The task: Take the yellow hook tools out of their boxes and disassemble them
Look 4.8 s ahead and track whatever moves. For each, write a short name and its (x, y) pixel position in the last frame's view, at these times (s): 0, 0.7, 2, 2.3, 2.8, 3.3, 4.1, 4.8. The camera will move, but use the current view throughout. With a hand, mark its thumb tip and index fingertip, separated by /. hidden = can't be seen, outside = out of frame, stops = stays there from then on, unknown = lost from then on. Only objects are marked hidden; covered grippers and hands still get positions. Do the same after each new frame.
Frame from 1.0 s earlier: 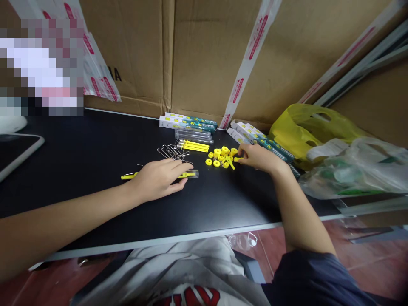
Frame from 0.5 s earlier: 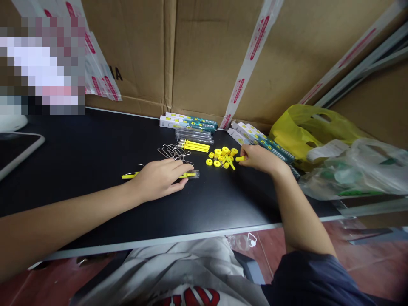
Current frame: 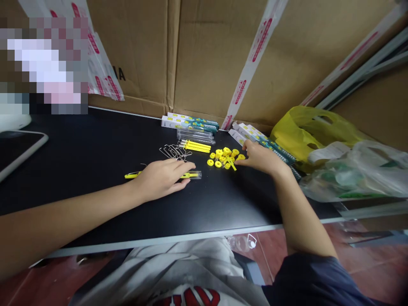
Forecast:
yellow hook tool rod: (156, 175) (172, 176) (177, 172) (177, 171) (176, 169) (176, 168) (177, 171) (178, 172)
clear plastic tube: (184, 175) (184, 175) (188, 171) (188, 171) (187, 167) (187, 166) (188, 169) (193, 171)
flat yellow slotted tip: (190, 175) (196, 175) (205, 171) (206, 169) (209, 164) (205, 162) (205, 166) (208, 170)
right hand: (236, 160)/(243, 151) (202, 180)/(202, 175) (212, 174)/(213, 171) (216, 170)/(217, 167) (220, 165)/(220, 163) (229, 155)/(231, 154) (233, 160)/(230, 158) (207, 175)/(206, 167)

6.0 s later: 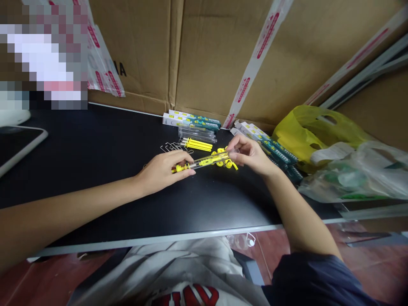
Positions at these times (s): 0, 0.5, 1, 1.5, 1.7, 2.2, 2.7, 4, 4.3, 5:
clear plastic tube: (204, 162) (206, 161) (216, 159) (221, 153) (229, 147) (244, 137) (244, 140) (194, 130) (196, 133) (196, 133)
flat yellow slotted tip: (208, 162) (209, 162) (210, 162) (211, 158) (210, 158) (200, 170) (199, 170) (202, 171) (200, 165) (201, 160)
left hand: (194, 172)/(192, 167) (181, 174)/(190, 168) (182, 176)/(196, 166) (190, 170)/(201, 155) (190, 170)/(201, 156) (190, 171)/(200, 160) (189, 173)/(200, 162) (190, 172)/(193, 165) (189, 167)/(191, 162) (187, 168)/(187, 162)
right hand: (229, 156)/(229, 151) (227, 157)/(229, 152) (234, 153)/(233, 147) (242, 141)/(242, 139) (251, 135)/(250, 134) (270, 119)/(267, 120) (248, 117)/(242, 104) (189, 133)/(186, 126) (206, 131)/(199, 134) (201, 163)/(200, 164)

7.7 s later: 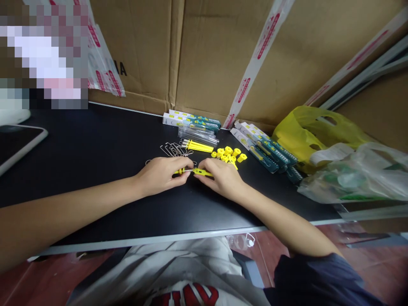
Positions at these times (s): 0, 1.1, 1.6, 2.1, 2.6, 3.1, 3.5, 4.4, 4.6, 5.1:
yellow hook tool rod: (177, 172) (180, 177) (181, 173) (181, 173) (188, 195) (200, 169) (198, 154) (185, 169) stops
flat yellow slotted tip: (203, 173) hidden (235, 154) (231, 154) (237, 159) hidden hidden hidden hidden hidden
bent metal wire hook: hidden hidden hidden hidden hidden hidden (218, 149) (204, 165) (201, 167) (199, 172)
left hand: (187, 173)/(191, 170) (188, 175)/(194, 175) (191, 175)/(196, 170) (191, 176)/(196, 169) (192, 198)/(208, 207) (189, 181)/(199, 182) (185, 163)/(185, 160) (193, 169)/(195, 165) (192, 168)/(193, 163) (188, 166)/(191, 163)
right hand: (196, 175)/(200, 172) (211, 151)/(216, 161) (231, 152)/(236, 154) (234, 154)/(236, 155) (198, 186)/(184, 166) (208, 165)/(202, 156) (218, 152)/(215, 144) (206, 168)/(203, 162) (203, 172)/(200, 163) (198, 183)/(194, 159)

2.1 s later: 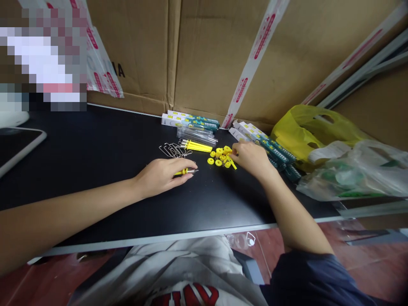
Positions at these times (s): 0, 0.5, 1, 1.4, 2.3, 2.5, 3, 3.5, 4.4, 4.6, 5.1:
yellow hook tool rod: (180, 173) (187, 195) (198, 169) (197, 154) (184, 168) (182, 168) (181, 167) (190, 173) (190, 179) stops
bent metal wire hook: hidden hidden hidden (216, 149) (202, 165) (200, 167) (197, 172) (198, 178) (197, 187) (194, 186) (197, 188)
left hand: (190, 176)/(195, 168) (191, 198)/(206, 206) (188, 180)/(197, 181) (184, 163)/(184, 160) (192, 169)/(194, 165) (190, 168)/(192, 162) (187, 166)/(190, 163) (194, 191)/(188, 174) (197, 198)/(186, 180) (196, 194)/(184, 179) (196, 194)/(184, 182)
right hand: (232, 154)/(235, 154) (197, 185)/(183, 166) (206, 165)/(201, 156) (216, 151)/(213, 143) (204, 168)/(201, 162) (201, 172)/(199, 163) (197, 182)/(192, 158) (192, 191)/(191, 162) (194, 171)/(200, 182) stops

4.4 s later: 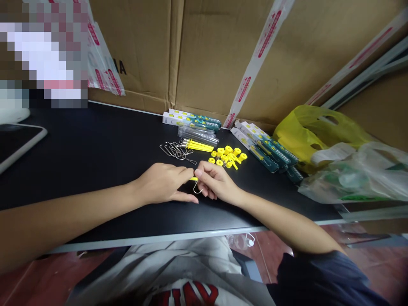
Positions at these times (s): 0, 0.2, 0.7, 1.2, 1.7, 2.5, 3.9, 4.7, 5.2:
left hand: (197, 198)/(186, 180) (196, 194)/(184, 178) (196, 194)/(185, 182) (199, 193)/(185, 184) (199, 195)/(183, 186) (190, 176)/(186, 179) (198, 195)/(186, 183) (201, 198)/(187, 184) (201, 199)/(188, 183)
right hand: (195, 171)/(200, 182) (192, 170)/(198, 181) (192, 170)/(200, 180) (191, 170)/(200, 182) (191, 174)/(200, 185) (196, 168)/(205, 181) (193, 175)/(200, 189) (193, 175)/(204, 187) (195, 174)/(206, 188)

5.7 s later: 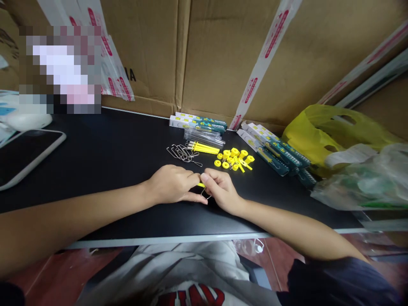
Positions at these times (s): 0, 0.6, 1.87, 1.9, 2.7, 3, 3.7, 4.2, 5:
yellow hook tool rod: (198, 184) hidden (197, 184) (197, 183) (197, 185) (204, 225) (196, 180) (197, 178) (198, 154)
bent metal wire hook: (206, 193) (204, 199) (204, 192) (205, 191) (206, 194) (235, 153) (190, 157) (184, 155) hidden
left hand: (207, 202)/(192, 184) (205, 207)/(191, 189) (203, 196)/(188, 181) (203, 195)/(189, 179) (204, 199)/(191, 182) (211, 221)/(190, 207) (197, 181)/(188, 181) (195, 180)/(190, 178) (182, 155)/(185, 151)
right hand: (201, 174)/(210, 189) (193, 188)/(208, 196) (199, 176)/(211, 190) (199, 174)/(211, 189) (197, 176)/(207, 191) (234, 137)/(238, 156) (187, 155)/(196, 159) (196, 164)/(202, 174) (216, 154)/(222, 160)

